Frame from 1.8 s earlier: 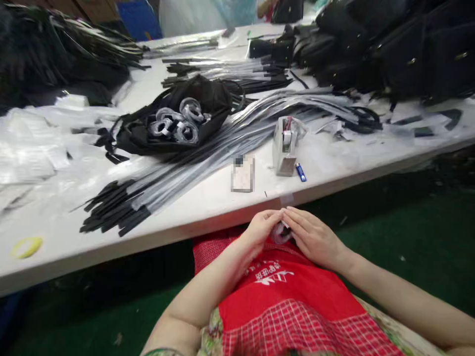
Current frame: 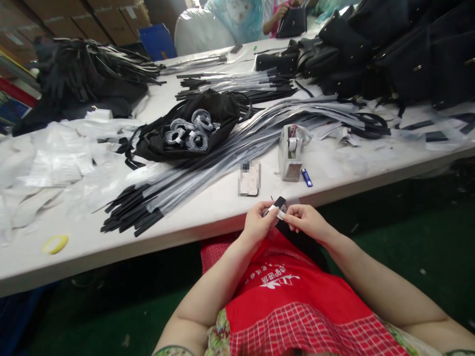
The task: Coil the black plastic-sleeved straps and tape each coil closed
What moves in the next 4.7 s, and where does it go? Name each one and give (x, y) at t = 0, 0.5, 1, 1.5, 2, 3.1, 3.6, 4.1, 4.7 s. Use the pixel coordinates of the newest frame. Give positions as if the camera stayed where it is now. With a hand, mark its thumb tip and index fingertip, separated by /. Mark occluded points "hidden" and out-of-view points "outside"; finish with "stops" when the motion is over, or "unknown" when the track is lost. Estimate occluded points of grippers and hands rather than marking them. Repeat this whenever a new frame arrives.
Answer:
black plastic-sleeved strap: (277, 210) (285, 210) (284, 208) (173, 113) hidden hidden hidden hidden hidden
black plastic-sleeved strap: hidden hidden hidden hidden hidden (227, 172) (354, 212) (374, 233) (303, 234)
right hand: (279, 216)/(289, 223) (280, 216)/(279, 218) (276, 213)/(278, 222) unknown

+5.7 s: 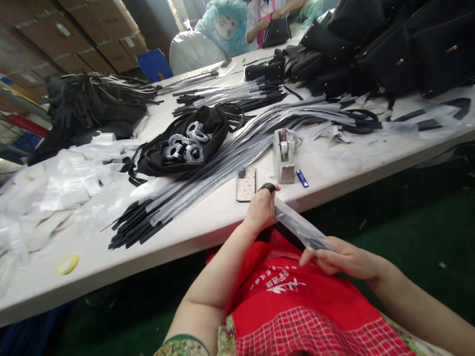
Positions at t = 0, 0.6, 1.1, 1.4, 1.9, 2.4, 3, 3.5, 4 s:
black plastic-sleeved strap: (297, 223) (309, 222) (304, 219) (318, 225) (316, 225) (290, 218) (304, 258) (292, 247) (295, 232)
left hand: (275, 193)/(280, 192) (304, 225)/(304, 243) (306, 224)/(307, 218) (317, 217)/(327, 244) (314, 227)/(309, 244) (278, 191)/(298, 203) (305, 247)/(295, 275) (289, 236)/(289, 269) (289, 222)/(293, 253)
right hand: (316, 251)/(302, 265) (324, 210)/(319, 207) (317, 243)/(307, 257) (320, 222)/(313, 206) (331, 231)/(325, 233) (289, 254)/(282, 257) (283, 195)/(278, 193) (282, 189)/(274, 187) (327, 224)/(323, 204)

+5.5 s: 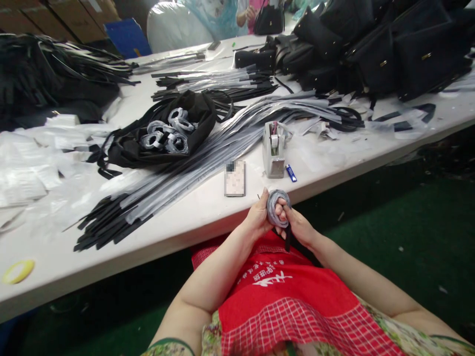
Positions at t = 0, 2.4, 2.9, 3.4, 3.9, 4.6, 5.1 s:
black plastic-sleeved strap: (279, 209) (287, 235) (290, 250) (291, 250) (289, 253) (287, 251) (285, 254)
white paper strip: hidden (335, 136) (306, 175) (300, 167) (303, 161) (299, 226) (310, 247)
left hand: (267, 189)/(285, 203) (284, 221)/(286, 231) (288, 229)/(291, 235) (289, 230)/(292, 236) (289, 233)/(292, 239) (283, 224)/(291, 236) (282, 225)/(292, 237)
right hand: (283, 206)/(277, 215) (355, 140)/(352, 140) (312, 180)/(310, 178) (308, 172)/(308, 176) (311, 167)/(310, 170) (329, 221)/(326, 221) (323, 243)/(313, 221)

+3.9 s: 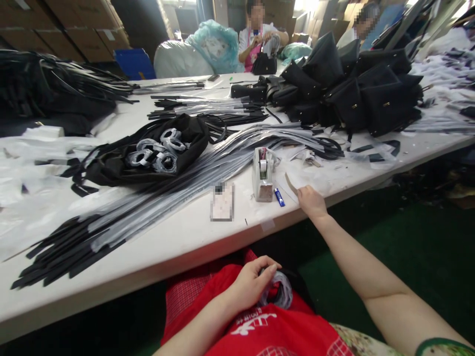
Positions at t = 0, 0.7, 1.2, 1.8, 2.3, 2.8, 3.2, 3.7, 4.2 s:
black plastic-sleeved strap: (277, 291) (274, 287) (272, 291) (271, 290) (275, 298) (275, 297) (280, 299) (263, 279) (255, 260)
white paper strip: (292, 185) (287, 258) (298, 285) (270, 268) (280, 281) (275, 272) (281, 277) (265, 264) (254, 251)
left hand: (277, 266)/(280, 272) (270, 255)/(279, 269) (270, 257)/(280, 269) (270, 261)/(279, 272) (281, 294)/(279, 289) (278, 281)/(273, 283) (284, 290)/(271, 274) (272, 272)/(272, 269) (257, 256)/(257, 249)
right hand: (299, 192)/(299, 194) (316, 255)/(313, 254) (312, 280)/(300, 255) (285, 282)/(270, 268) (276, 261)/(273, 266) (280, 275)/(277, 278) (280, 282)/(279, 278) (282, 282)/(262, 263) (268, 180)/(267, 186)

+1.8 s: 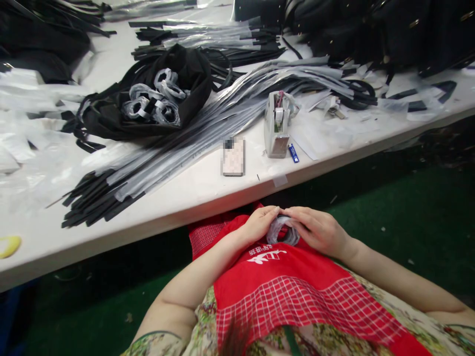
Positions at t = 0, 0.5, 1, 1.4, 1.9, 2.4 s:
black plastic-sleeved strap: (283, 231) (286, 238) (286, 237) (290, 238) (276, 223) (268, 208)
white paper strip: (283, 215) (291, 225) (288, 218) (292, 222) (278, 212) (267, 201)
left hand: (284, 209)/(290, 218) (292, 234)/(290, 231) (290, 225)/(284, 227) (295, 231)/(283, 220) (285, 217)/(284, 216) (271, 205)/(270, 200)
right hand: (297, 226)/(284, 214) (288, 210)/(284, 214) (293, 220)/(288, 223) (291, 226)/(289, 223) (293, 225)/(276, 210) (283, 130)/(282, 138)

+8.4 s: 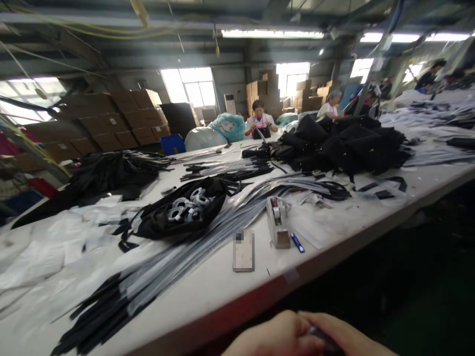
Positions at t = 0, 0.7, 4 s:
black plastic-sleeved strap: (323, 338) (292, 271) (312, 287)
left hand: (325, 351)/outside (251, 245)/(251, 256) (303, 275)/(312, 312)
right hand: (338, 354)/(312, 316) (315, 300)/(306, 303) (324, 285)/(319, 274)

